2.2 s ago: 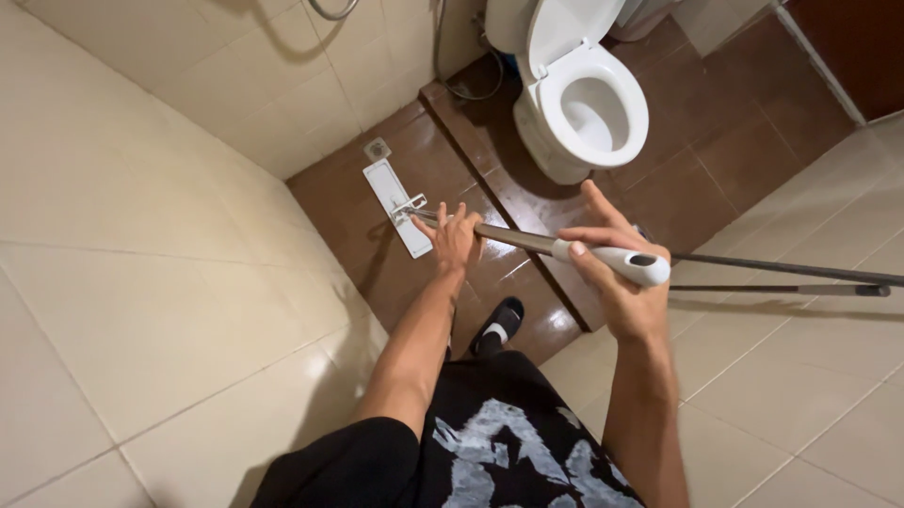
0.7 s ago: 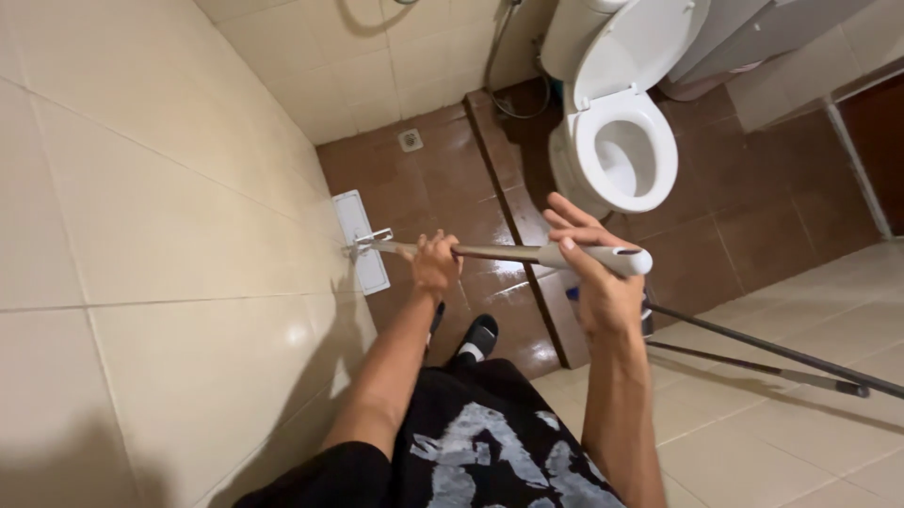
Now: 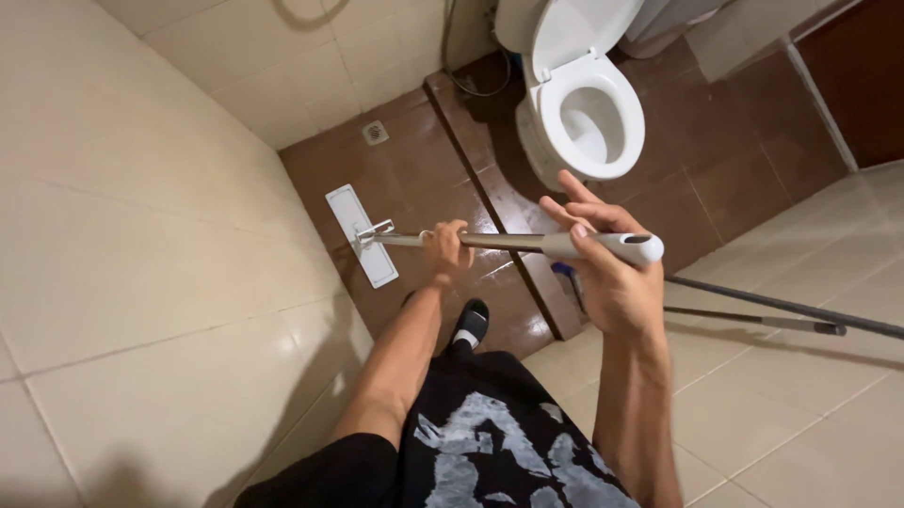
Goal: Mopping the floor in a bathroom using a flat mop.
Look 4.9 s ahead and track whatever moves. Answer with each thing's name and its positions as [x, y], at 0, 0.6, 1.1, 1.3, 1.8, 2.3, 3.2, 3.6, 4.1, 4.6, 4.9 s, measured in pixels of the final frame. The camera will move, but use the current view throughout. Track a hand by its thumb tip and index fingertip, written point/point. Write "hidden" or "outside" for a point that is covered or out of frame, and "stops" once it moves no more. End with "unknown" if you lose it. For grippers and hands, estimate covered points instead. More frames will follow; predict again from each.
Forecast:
white flat mop with metal handle: [487, 241] [539, 241] [564, 251] [563, 250] [571, 238] [560, 221] [510, 182] [483, 176] [470, 183] [503, 228] [533, 258]
left hand: [466, 232]/[466, 224] [518, 230]/[522, 222] [545, 233]/[551, 228] [548, 231]/[554, 227] [546, 227]/[551, 221] [532, 204]/[534, 208] [492, 180]/[495, 182] [473, 176]/[475, 177] [472, 187]/[471, 175] [496, 224]/[494, 208] [514, 245]/[519, 233]
right hand: [576, 228]/[571, 212] [622, 259]/[623, 234] [615, 294]/[616, 266] [618, 303]/[618, 274] [639, 281]/[642, 264] [623, 263]/[622, 246] [544, 240]/[541, 227] [503, 218]/[504, 200] [479, 236]/[479, 226] [538, 291]/[533, 280] [584, 326]/[588, 302]

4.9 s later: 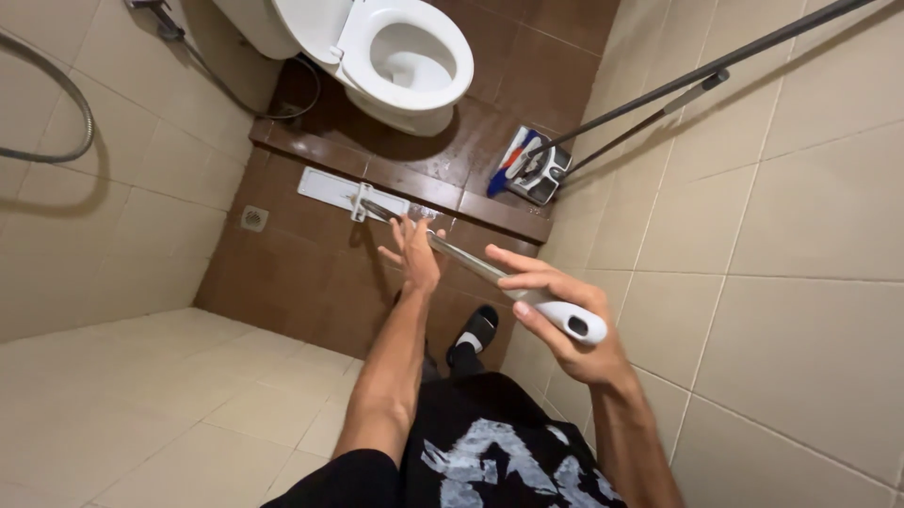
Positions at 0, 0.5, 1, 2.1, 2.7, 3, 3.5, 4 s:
white flat mop with metal handle: [449, 250] [496, 267] [515, 252] [483, 237] [445, 217] [421, 207] [395, 203] [358, 207]
left hand: [435, 234]/[431, 220] [465, 251]/[472, 240] [468, 237]/[476, 225] [439, 232]/[452, 224] [410, 211]/[421, 203] [398, 207]/[408, 197] [372, 209]/[385, 188] [346, 208]/[351, 183]
right hand: [517, 309]/[502, 289] [600, 332]/[592, 319] [659, 308]/[648, 314] [586, 259]/[584, 264] [530, 245]/[534, 239] [489, 251]/[496, 241] [454, 242]/[456, 232] [399, 258]/[404, 245]

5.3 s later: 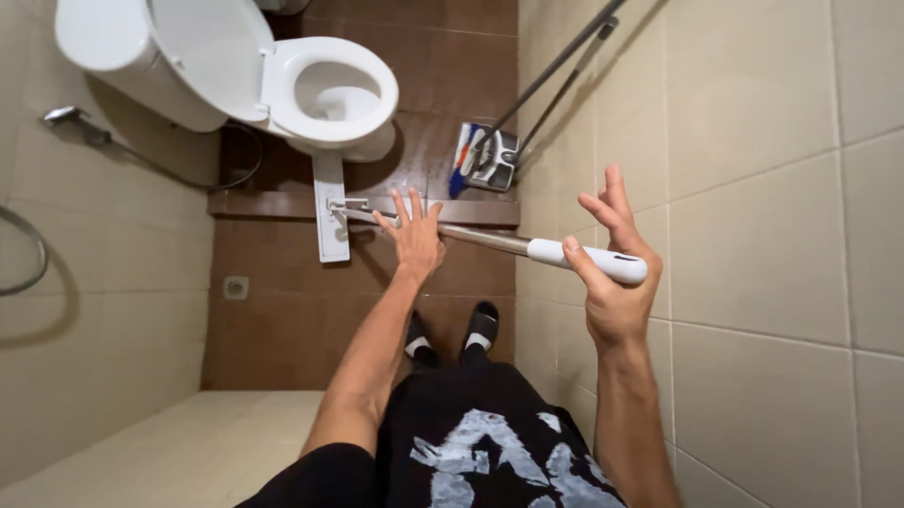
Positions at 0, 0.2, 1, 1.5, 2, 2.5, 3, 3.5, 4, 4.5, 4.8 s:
white flat mop with metal handle: [472, 236] [490, 238] [591, 255] [606, 259] [596, 249] [539, 234] [505, 231] [457, 222] [401, 223] [376, 217] [323, 232]
left hand: [434, 244]/[439, 205] [446, 245]/[459, 209] [526, 243]/[551, 212] [545, 255]/[570, 215] [534, 251]/[554, 215] [489, 242]/[500, 212] [462, 237]/[468, 226] [421, 226]/[429, 216] [368, 229]/[375, 223] [347, 227]/[354, 219] [305, 244]/[309, 228]
right hand: [565, 242]/[581, 199] [596, 244]/[613, 194] [731, 273]/[770, 213] [775, 284]/[799, 229] [761, 264]/[785, 210] [668, 229]/[682, 180] [615, 220]/[630, 171] [550, 199]/[550, 161] [474, 211]/[472, 201] [436, 200]/[435, 196] [373, 231]/[378, 222]

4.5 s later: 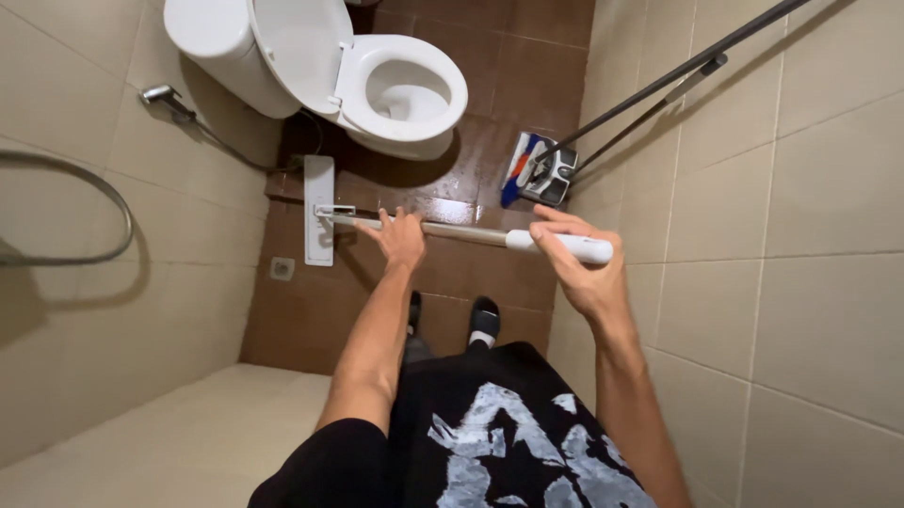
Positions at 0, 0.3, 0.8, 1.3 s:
white flat mop with metal handle: [452, 231] [397, 239] [374, 246] [412, 261]
left hand: [411, 231]/[419, 224] [368, 242]/[373, 227] [367, 247]/[366, 220] [399, 252]/[402, 234]
right hand: [537, 234]/[534, 229] [464, 253]/[467, 243] [435, 255]/[445, 219] [486, 285]/[494, 242]

